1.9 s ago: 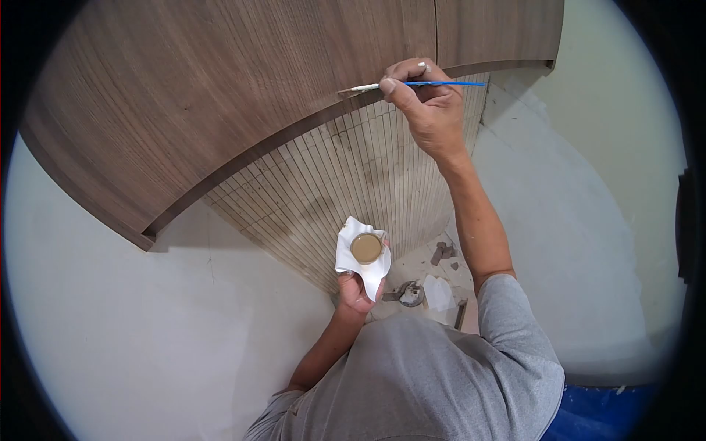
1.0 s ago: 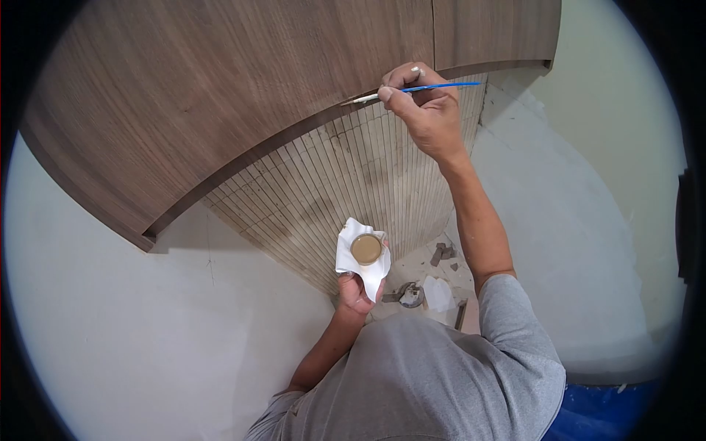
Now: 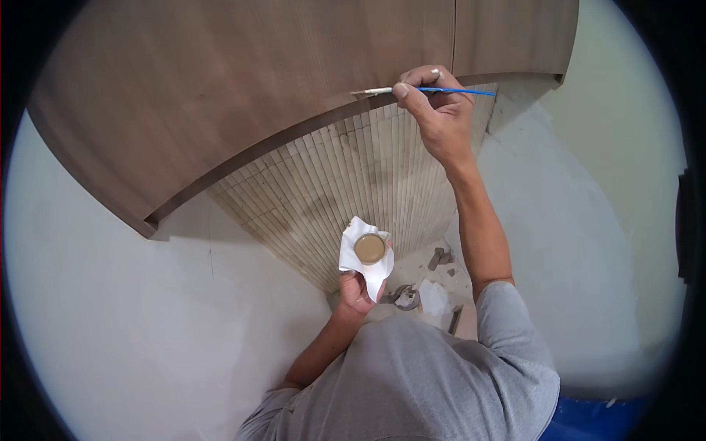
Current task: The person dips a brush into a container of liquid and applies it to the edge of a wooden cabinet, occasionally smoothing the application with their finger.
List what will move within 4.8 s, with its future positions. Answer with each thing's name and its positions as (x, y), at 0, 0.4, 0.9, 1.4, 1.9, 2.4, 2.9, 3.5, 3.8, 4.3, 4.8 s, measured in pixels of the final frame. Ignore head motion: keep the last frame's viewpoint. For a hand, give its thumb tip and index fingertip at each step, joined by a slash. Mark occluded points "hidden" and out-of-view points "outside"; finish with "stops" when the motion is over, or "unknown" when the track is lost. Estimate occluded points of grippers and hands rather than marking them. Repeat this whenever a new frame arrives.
thin blue-handled paintbrush: (424, 90) (418, 93) (426, 89) (424, 89) (424, 94) (435, 188) (420, 226) (420, 228) (407, 232) (394, 231) (420, 242)
left hand: (348, 252)/(362, 229) (351, 258)/(364, 228) (348, 257)/(366, 229) (348, 252)/(362, 230) (349, 253)/(361, 229) (344, 252)/(364, 228) (348, 247)/(372, 233) (346, 250)/(372, 234) (347, 247)/(371, 232) (347, 247)/(373, 236) (348, 249)/(377, 233)
right hand: (398, 88)/(406, 88) (396, 91)/(404, 90) (399, 89)/(406, 89) (399, 87)/(407, 90) (399, 91)/(406, 93) (417, 197)/(423, 192) (408, 237)/(408, 230) (410, 237)/(406, 232) (395, 242)/(392, 239) (384, 240)/(383, 234) (409, 249)/(404, 244)

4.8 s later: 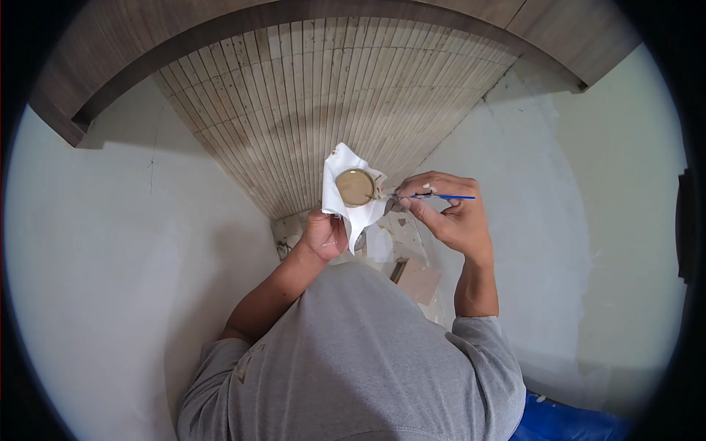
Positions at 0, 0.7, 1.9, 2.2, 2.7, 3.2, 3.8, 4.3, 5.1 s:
thin blue-handled paintbrush: (425, 196) (488, 154) (430, 62) (421, 56) (449, 60) (460, 56) (470, 57) stops
left hand: (327, 181)/(364, 169) (323, 175)/(347, 156) (335, 194)/(360, 170) (335, 194)/(362, 172) (334, 195)/(356, 165) (334, 203)/(353, 161) (334, 193)/(353, 163) stops
right hand: (409, 202)/(406, 193) (472, 155)/(468, 151) (399, 49)/(419, 43) (389, 40)/(407, 32) (418, 44)/(436, 39) (430, 39)/(443, 38) (444, 39)/(455, 39) (437, 36)/(445, 36) (440, 36)/(452, 35)

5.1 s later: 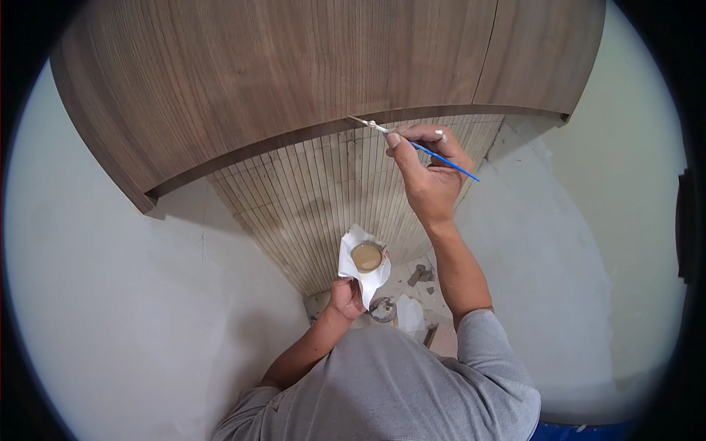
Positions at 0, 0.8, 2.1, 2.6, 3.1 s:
thin blue-handled paintbrush: (415, 146) (424, 143) (446, 143) (460, 143) (452, 151)
right hand: (395, 139)/(403, 136) (405, 135)/(411, 133) (427, 133)/(432, 132) (441, 132)/(447, 133) (433, 140)/(440, 140)

